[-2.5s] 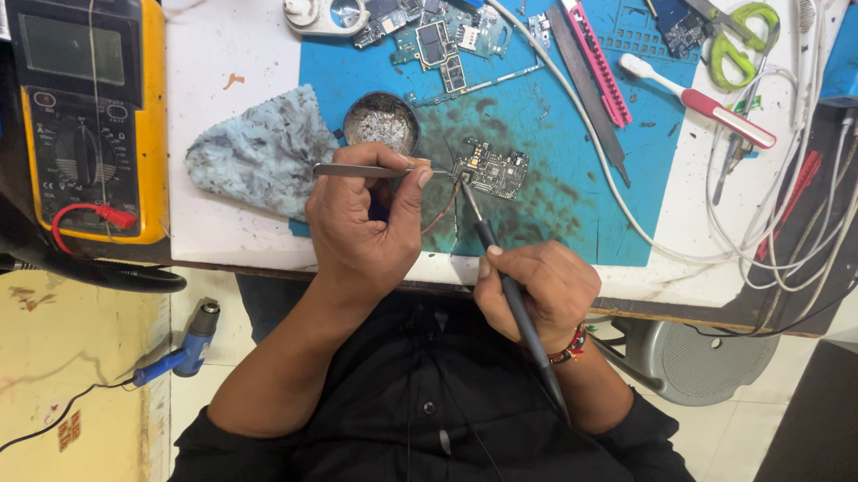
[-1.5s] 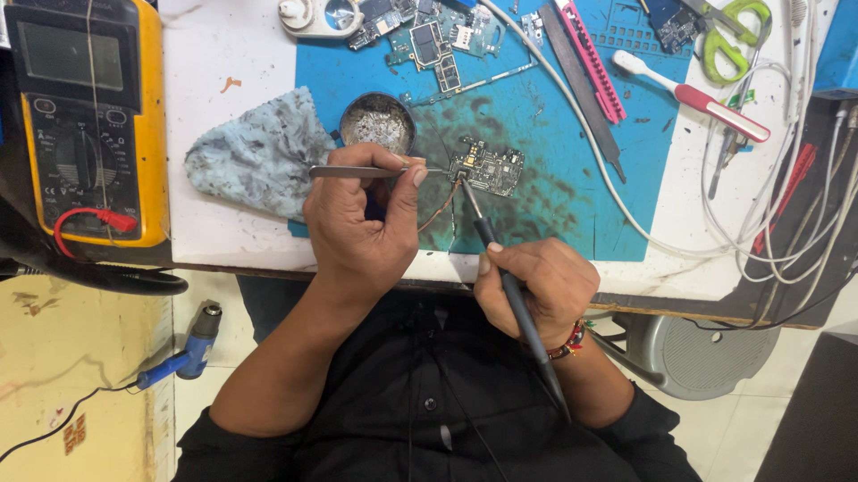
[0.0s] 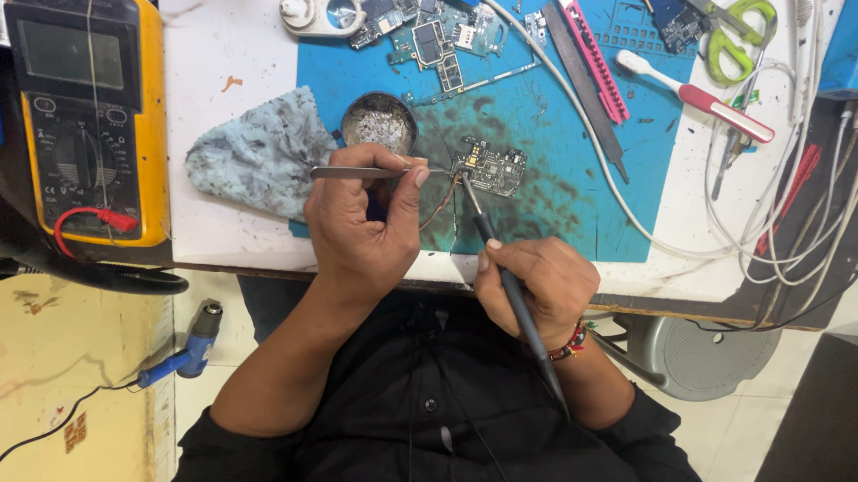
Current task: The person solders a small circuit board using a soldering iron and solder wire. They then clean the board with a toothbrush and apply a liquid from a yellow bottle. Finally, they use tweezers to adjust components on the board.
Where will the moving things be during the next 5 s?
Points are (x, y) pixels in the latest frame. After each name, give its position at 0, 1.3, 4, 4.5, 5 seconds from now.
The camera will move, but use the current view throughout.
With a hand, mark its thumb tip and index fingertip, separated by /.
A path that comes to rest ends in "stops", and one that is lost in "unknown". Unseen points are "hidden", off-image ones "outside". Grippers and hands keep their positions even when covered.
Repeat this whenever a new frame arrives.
soldering iron: (508, 277) (518, 300) hidden hidden hidden
metal tweezers: (374, 173) (303, 288) (361, 318) (284, 110) (272, 131)
yellow squeeze bottle: hidden (290, 10) (290, 10) (290, 10) outside
left hand: (419, 166)/(396, 163) (346, 262)/(324, 258) (379, 310)/(369, 290) (321, 133)/(259, 79) outside
right hand: (488, 254)/(495, 246) (498, 266)/(508, 264) unknown

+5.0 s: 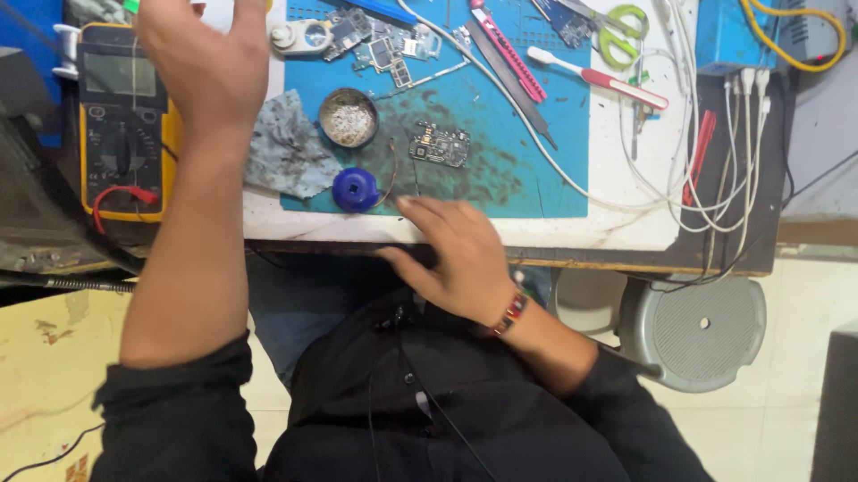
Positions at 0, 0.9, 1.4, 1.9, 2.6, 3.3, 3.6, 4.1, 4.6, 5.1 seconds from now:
metal tweezers: (249, 105) (230, 136) stops
small black circuit board: (440, 145) (440, 145) (440, 145) (440, 145) (440, 145) (440, 145) (440, 145) (440, 145) (440, 151) (423, 159)
red and white toothbrush: (598, 78) (598, 78) (586, 94) (491, 224) (478, 235) (448, 184) (447, 189) (435, 164) (534, 225) (503, 184)
yellow squeeze bottle: (257, 4) (269, 274) (310, 229) (363, 162) (362, 148) (215, 56) (234, 61) (252, 77) stops
blue desoldering wick spool: (355, 189) (283, 152) (301, 146) stops
stained light blue cloth: (287, 150) (238, 152) (250, 149) stops
round metal tin of solder scraps: (349, 118) (320, 103) (323, 95) stops
left hand: outside (291, 283)/(246, 254) (336, 245)/(303, 204) (342, 166)/(353, 130) (362, 159)/(367, 142) (245, 58)/(209, 36) (262, 72)/(205, 36) (341, 179)/(322, 144) (444, 181)/(433, 119) (418, 196)/(417, 117)
right hand: (390, 251)/(404, 200) (301, 185)/(271, 155) (586, 100)/(594, 85) (503, 228)/(481, 223) (488, 241)/(466, 229) (465, 211)/(447, 177) (469, 215)/(442, 178) (463, 193)/(448, 159) (534, 223)/(535, 207) (487, 192)/(469, 176)

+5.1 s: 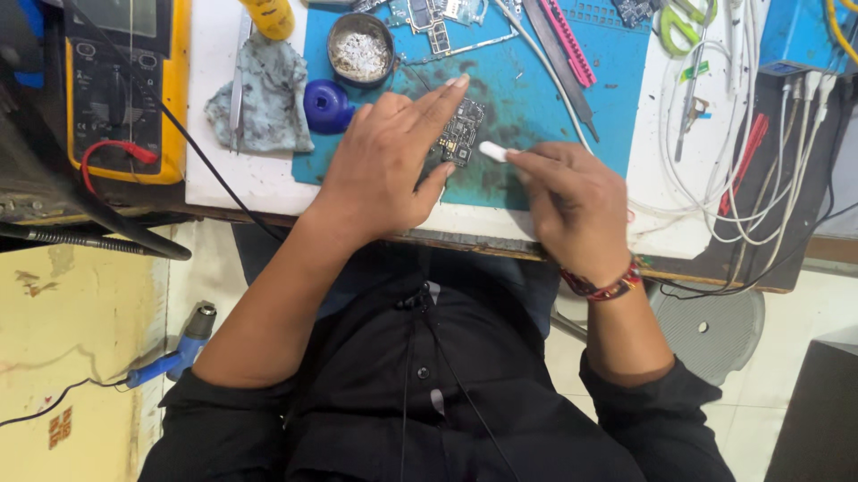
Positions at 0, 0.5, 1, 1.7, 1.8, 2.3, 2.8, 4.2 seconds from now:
red and white toothbrush: (556, 173) (558, 180) (554, 171) (583, 180) (589, 167) (534, 160) (554, 161) (531, 163)
right hand: (527, 175)/(509, 155) (514, 177)/(492, 159) (514, 168)/(491, 149) (534, 172)/(508, 156) (551, 166)/(531, 149) (512, 174)/(484, 156) (511, 173)/(478, 155) (506, 177)/(472, 156)

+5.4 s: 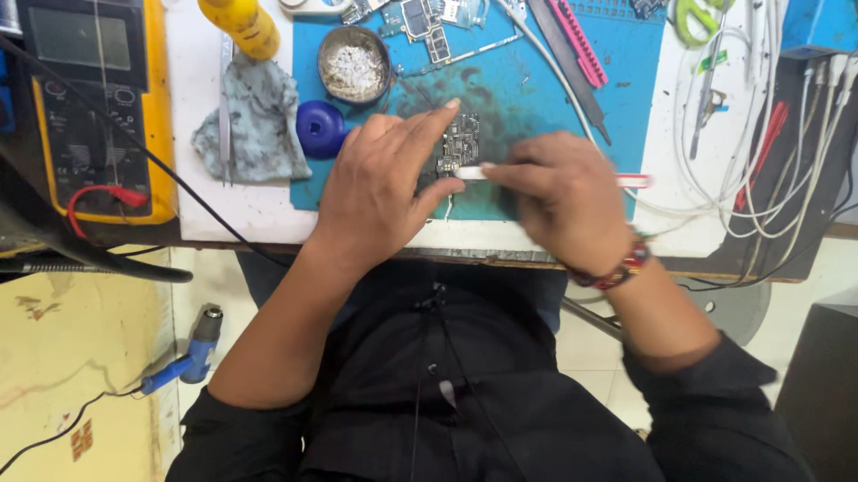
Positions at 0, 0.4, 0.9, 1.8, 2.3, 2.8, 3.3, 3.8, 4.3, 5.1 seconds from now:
red and white toothbrush: (552, 177) (569, 176) (637, 163) (690, 89) stops
left hand: (461, 188)/(453, 98) (462, 187)/(455, 97) (462, 191)/(454, 110) (468, 212)/(485, 161) (468, 206)/(486, 161) (440, 182)/(459, 145) (451, 200)/(474, 168) (456, 204)/(455, 173) stops
right hand: (522, 187)/(485, 171) (529, 189)/(494, 171) (600, 159)/(578, 146) (595, 78)/(587, 63) (599, 78)/(599, 65) outside (669, 240)/(681, 222) (719, 221)/(739, 169) (688, 186)/(716, 161) (753, 289)/(760, 264)

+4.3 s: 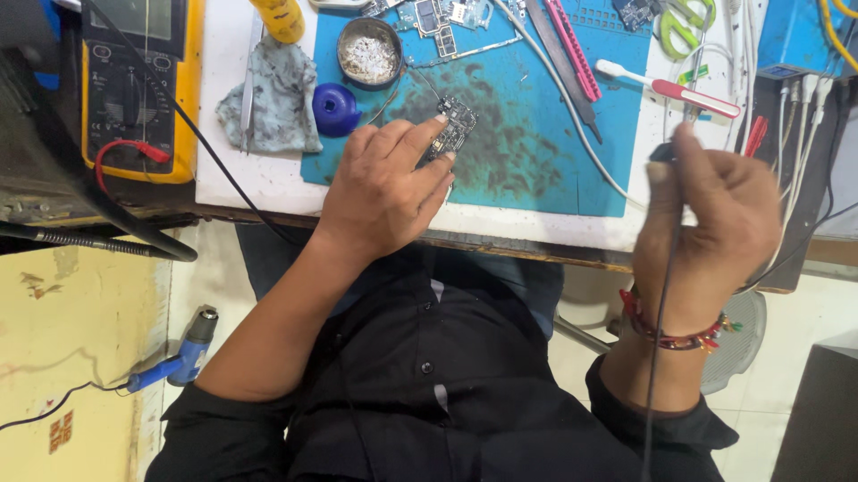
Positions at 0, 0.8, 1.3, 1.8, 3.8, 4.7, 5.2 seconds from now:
left hand: (450, 181)/(448, 155) (449, 178)/(446, 152) (446, 180)/(441, 158) (443, 177)/(438, 154) (437, 171)/(440, 122) stops
right hand: (661, 158)/(684, 131) (723, 259)/(729, 238) (656, 242)/(684, 223) (618, 226)/(656, 206) unknown

